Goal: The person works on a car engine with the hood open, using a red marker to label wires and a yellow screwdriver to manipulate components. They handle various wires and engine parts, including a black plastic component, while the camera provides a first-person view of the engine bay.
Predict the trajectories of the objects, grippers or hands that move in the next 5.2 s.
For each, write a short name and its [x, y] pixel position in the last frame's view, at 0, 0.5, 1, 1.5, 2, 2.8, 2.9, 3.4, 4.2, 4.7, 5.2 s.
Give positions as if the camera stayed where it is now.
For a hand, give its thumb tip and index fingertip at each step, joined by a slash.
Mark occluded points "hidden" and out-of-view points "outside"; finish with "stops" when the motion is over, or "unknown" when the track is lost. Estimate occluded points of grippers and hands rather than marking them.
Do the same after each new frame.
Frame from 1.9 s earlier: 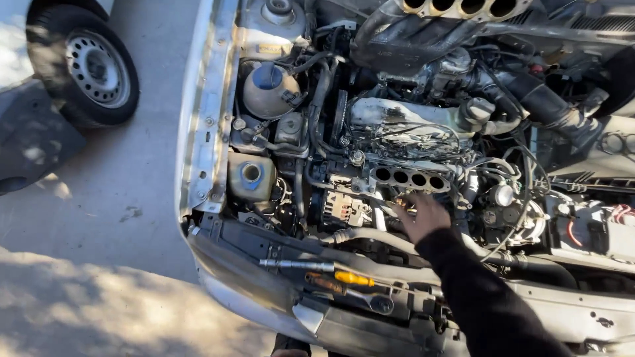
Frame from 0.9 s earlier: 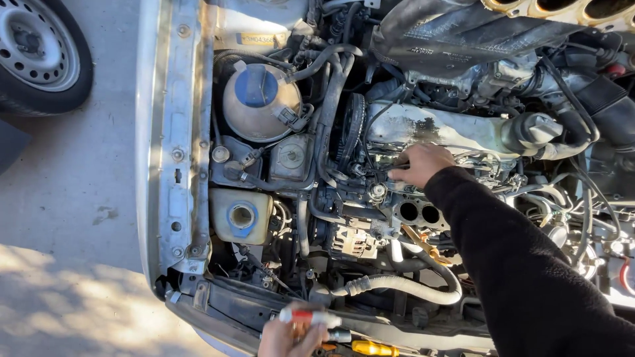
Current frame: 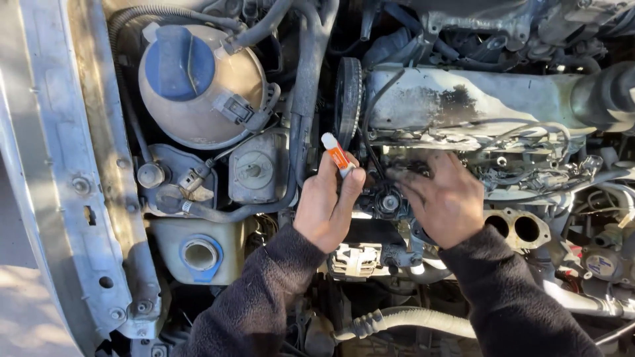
red and white marker pen: [338, 156] [325, 152] [355, 162] [370, 167] [375, 172] [363, 156] [346, 142] [368, 156] [373, 162] stops
long gray-black engine wire: [496, 139] [494, 161] [505, 156] [498, 154] [494, 156] [500, 153] [509, 145] [495, 154] stops
left hand: [356, 172]/[359, 170] [350, 169]/[352, 168] [376, 174]/[374, 163] [388, 177]/[386, 162] [390, 180]/[390, 167] [379, 170]/[380, 156] [373, 160]/[372, 148] [383, 171]/[383, 158] stops
right hand: [396, 180]/[395, 172] [431, 217]/[427, 205] [416, 188]/[422, 169] [416, 189]/[417, 178] [414, 189]/[415, 180] [409, 176]/[418, 174] [419, 167]/[427, 165] [410, 184]/[407, 172] stops

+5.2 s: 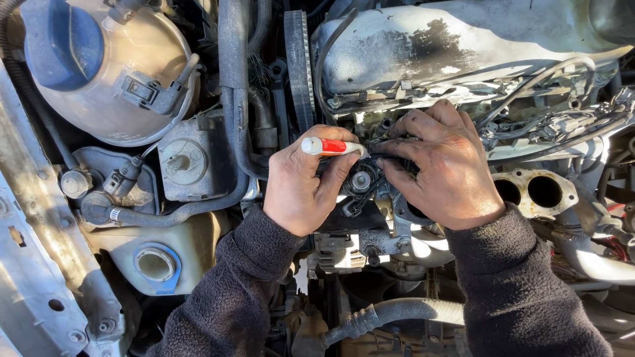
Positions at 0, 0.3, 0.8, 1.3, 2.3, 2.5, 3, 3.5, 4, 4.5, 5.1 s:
red and white marker pen: [333, 147] [332, 144] [309, 166] [303, 156] [299, 146] [299, 144] [312, 161] [441, 161] [442, 148] [438, 153] [436, 152]
long gray-black engine wire: [493, 117] [494, 113] [494, 117] [516, 78] stops
curved black engine wire: [524, 159] [524, 159] [524, 159] [524, 159] [482, 160] [470, 156] [490, 160] [507, 159] [508, 159] [503, 157] [500, 157]
left hand: [352, 156]/[349, 143] [352, 156]/[347, 146] [335, 159]/[323, 136] [327, 147]/[312, 127] [322, 146]/[307, 117] [324, 146]/[309, 117] [337, 155]/[326, 126] [475, 167]/[466, 143] [466, 159]/[461, 146] [455, 157]/[455, 149] [451, 158]/[455, 149]
right hand: [387, 164]/[383, 151] [388, 165]/[384, 151] [390, 167]/[388, 151] [451, 112]/[457, 110] [453, 166]/[460, 134] [459, 167]/[467, 156] [474, 172]/[486, 163] [480, 164]/[488, 152] stops

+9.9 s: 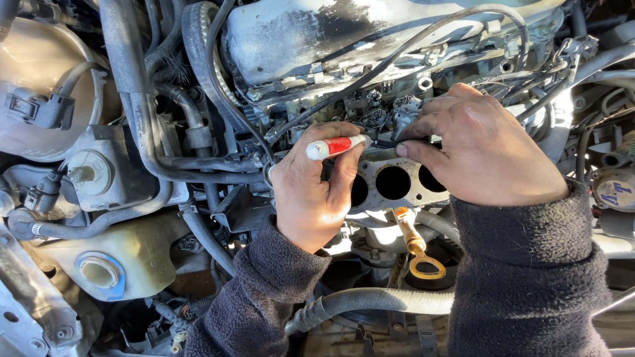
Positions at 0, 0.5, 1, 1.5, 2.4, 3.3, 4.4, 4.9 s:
red and white marker pen: [336, 146] [337, 145] [337, 146] [322, 145] [303, 158] [306, 151] [305, 160] [342, 225]
left hand: [358, 147]/[354, 139] [358, 146]/[354, 136] [357, 149]/[352, 139] [350, 150]/[345, 137] [333, 150]/[309, 137] [337, 142]/[314, 126] [337, 148]/[314, 134] unknown
right hand: [409, 149]/[412, 143] [410, 149]/[414, 143] [410, 150]/[413, 144] [410, 150]/[414, 144] [468, 113]/[486, 97] [439, 100]/[455, 84] [437, 119]/[444, 93] [440, 142]/[441, 113]

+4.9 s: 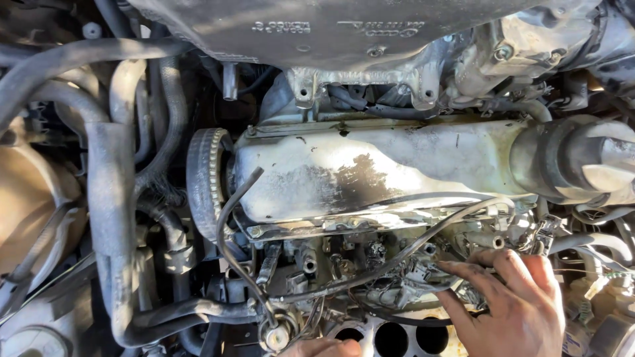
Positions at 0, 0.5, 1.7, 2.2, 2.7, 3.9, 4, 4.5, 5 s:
red and white marker pen: outside outside outside outside [543, 332] [534, 326] stops
curved black engine wire: [422, 322] [422, 322] [517, 292] [560, 278] [552, 273] [570, 285] stops
right hand: [443, 296]/[446, 269] [457, 299]/[520, 261] [562, 267]/[570, 252] [544, 269]/[555, 258] [540, 264]/[554, 258] [565, 278]/[572, 269] stops

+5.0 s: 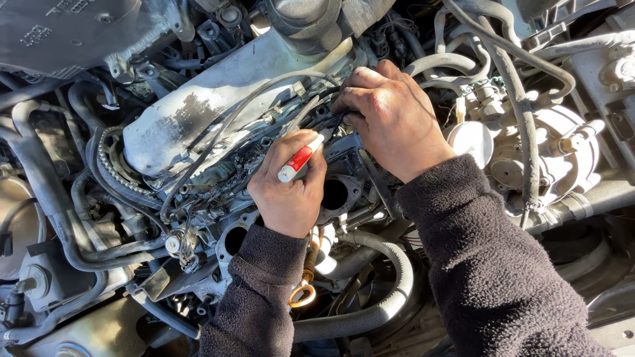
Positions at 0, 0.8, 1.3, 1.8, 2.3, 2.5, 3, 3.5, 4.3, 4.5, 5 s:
red and white marker pen: [302, 158] [298, 159] [300, 157] [300, 158] [299, 160] [300, 159] [299, 160] [274, 168] stops
curved black engine wire: [332, 119] [332, 119] [333, 120] [332, 122] [331, 122] [331, 123] [331, 123] [308, 109] [298, 121] stops
left hand: [318, 147]/[310, 138] [317, 150]/[310, 138] [316, 151]/[310, 138] [317, 151]/[309, 139] [315, 153]/[308, 141] [315, 153]/[308, 138] [315, 153]/[308, 141] [301, 164]/[284, 155] [291, 163]/[280, 161] [295, 161]/[285, 156] [297, 171]/[284, 163]
right hand: [355, 121]/[340, 111] [356, 120]/[342, 111] [355, 122]/[343, 113] [356, 123]/[342, 114] [357, 122]/[343, 114] [358, 123]/[343, 114] [358, 124]/[343, 116] [354, 113]/[340, 108] [387, 139]/[402, 122] [387, 142]/[401, 129] [392, 133]/[407, 116]

